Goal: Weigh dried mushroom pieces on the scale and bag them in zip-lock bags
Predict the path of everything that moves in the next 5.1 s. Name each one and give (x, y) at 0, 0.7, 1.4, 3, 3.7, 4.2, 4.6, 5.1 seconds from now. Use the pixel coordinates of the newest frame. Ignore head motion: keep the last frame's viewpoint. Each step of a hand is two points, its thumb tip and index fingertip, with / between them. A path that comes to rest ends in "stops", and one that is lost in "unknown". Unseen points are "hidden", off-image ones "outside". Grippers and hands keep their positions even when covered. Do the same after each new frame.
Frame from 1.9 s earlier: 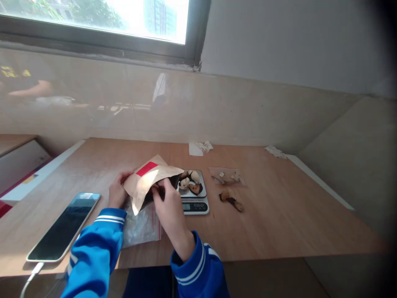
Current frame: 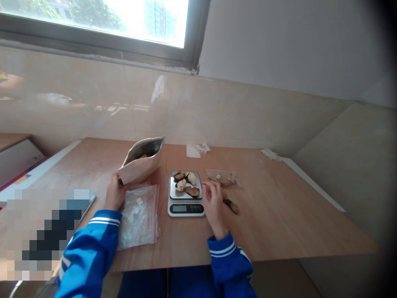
brown paper pouch with red label: (142, 162) (135, 153) (132, 153) (151, 188) (130, 155) stops
oval brown dried mushroom slice: (192, 191) (192, 191) (192, 191) (216, 198) stops
curved dark dried mushroom slice: hidden hidden hidden hidden (194, 189) (193, 196) (193, 196) (195, 200)
left hand: (130, 182)/(124, 173) (124, 186)/(128, 181) (137, 171)/(122, 161) (136, 191)/(135, 176) (129, 181)/(121, 181) (128, 182)/(115, 175) stops
right hand: (204, 188)/(201, 184) (222, 203)/(217, 194) (196, 200)/(187, 192) (155, 200)/(149, 194) (197, 192)/(195, 187) (218, 204)/(214, 197) (200, 225)/(195, 214) (191, 198)/(187, 195)

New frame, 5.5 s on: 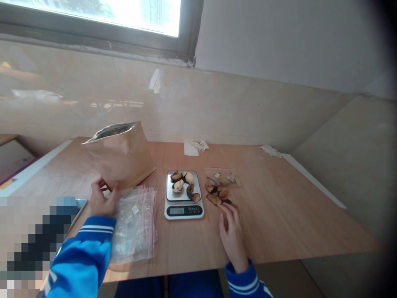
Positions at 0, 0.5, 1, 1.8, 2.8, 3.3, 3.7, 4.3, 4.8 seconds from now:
brown paper pouch with red label: (122, 156) (120, 155) (121, 155) (127, 159) (149, 196) (145, 188) (135, 173) (122, 155) (121, 156)
curved dark dried mushroom slice: (193, 194) (193, 194) (193, 194) (213, 198) (217, 209) stops
black and tan dried mushroom slice: hidden hidden hidden hidden hidden (151, 201) (190, 189) (186, 191) (186, 191)
left hand: (120, 183)/(105, 176) (119, 184)/(103, 175) (117, 186)/(98, 174) (123, 186)/(115, 179) (122, 194)/(126, 182) (125, 192)/(125, 180) unknown
right hand: (222, 212)/(217, 203) (221, 220)/(215, 214) (220, 220)/(214, 213) (213, 205)/(211, 196) unknown

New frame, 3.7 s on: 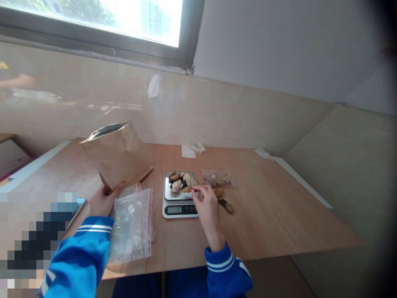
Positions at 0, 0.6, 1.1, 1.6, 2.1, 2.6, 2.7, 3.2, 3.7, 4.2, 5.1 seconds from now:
brown paper pouch with red label: (134, 174) (122, 157) stops
black and tan dried mushroom slice: (187, 190) (184, 191) (184, 191) (184, 191) (184, 191) (184, 191) (184, 191) (185, 192) (186, 192) (203, 192) (203, 192)
right hand: (195, 189)/(192, 190) (218, 203)/(214, 197) (225, 212)/(227, 205) (226, 214)/(223, 208) (222, 214)/(221, 208) (188, 187)/(184, 180) (186, 184)/(181, 178) (173, 191)/(168, 183) (187, 193)/(184, 185) (228, 205)/(226, 197) (213, 194)/(212, 190)

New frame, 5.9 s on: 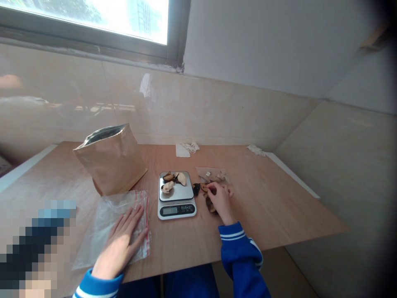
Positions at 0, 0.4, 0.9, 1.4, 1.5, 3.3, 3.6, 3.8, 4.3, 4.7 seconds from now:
brown paper pouch with red label: (112, 160) (112, 160) (112, 160) (112, 160) (112, 160) (112, 160) (112, 159) (137, 181) (133, 188) (133, 189)
tan dried mushroom slice with dark rim: (205, 188) (203, 180) (180, 190) stops
stack of clear zip-lock bags: (115, 227) (115, 227) (115, 227) (115, 227) (116, 228) (126, 239) stops
right hand: (209, 188)/(207, 189) (207, 180)/(206, 179) (195, 190)/(192, 189) (203, 199)/(201, 187) (202, 197)/(200, 185) (170, 250)/(157, 251) (169, 248)/(155, 246) (161, 224)/(156, 200) (147, 206)/(139, 206) (124, 192)/(124, 188)

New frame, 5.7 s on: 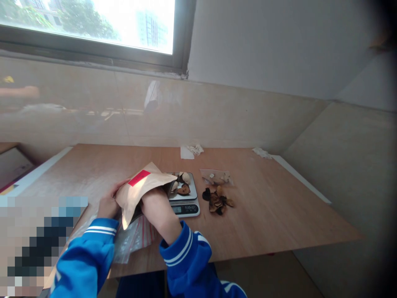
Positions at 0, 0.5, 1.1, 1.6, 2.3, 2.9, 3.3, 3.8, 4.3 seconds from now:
brown paper pouch with red label: (141, 188) (142, 187) (142, 184) (142, 187) (140, 184) (141, 183) (141, 182) (131, 163) (127, 161)
tan dried mushroom slice with dark rim: (184, 190) (184, 190) (184, 190) (184, 190) (189, 190) (192, 190) hidden hidden hidden
dark angular dried mushroom slice: hidden hidden hidden hidden (150, 196) (175, 189) (186, 187) stops
left hand: (127, 193)/(129, 181) (129, 194)/(129, 181) (132, 196)/(128, 183) (130, 194)/(130, 181) (130, 196)/(129, 181) (130, 197)/(128, 182) (129, 196)/(127, 182) (129, 187)/(111, 178) (127, 192)/(102, 176)
right hand: (137, 193)/(131, 189) (156, 188)/(151, 186) (195, 184)/(188, 186) (154, 191)/(146, 192) (158, 195)/(152, 193) (196, 188)/(195, 188) (192, 187)/(191, 184) (205, 199)/(200, 190) (213, 198)/(207, 189)

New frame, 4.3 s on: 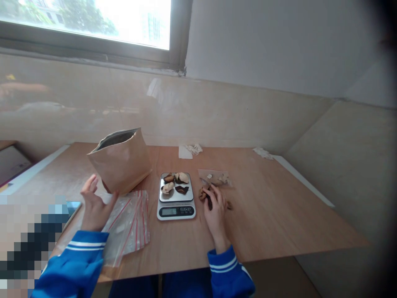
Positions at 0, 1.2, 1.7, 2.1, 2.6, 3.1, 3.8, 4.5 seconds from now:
clear zip-lock bag with red seal: hidden (98, 232) (103, 231) (99, 234) (133, 226) (141, 212) (138, 208) (138, 209)
left hand: (121, 193)/(95, 177) (120, 203)/(100, 188) (116, 206)/(111, 197) (116, 223)/(117, 215) (136, 232)/(142, 216) (141, 238)/(142, 223) (121, 207)/(123, 203) (118, 214)/(120, 207)
right hand: (209, 200)/(204, 191) (202, 202)/(200, 194) (210, 199)/(208, 194) (210, 201)/(204, 194) (151, 231)/(151, 219) (142, 229)/(141, 227) (186, 193)/(182, 187) (167, 193)/(160, 185)

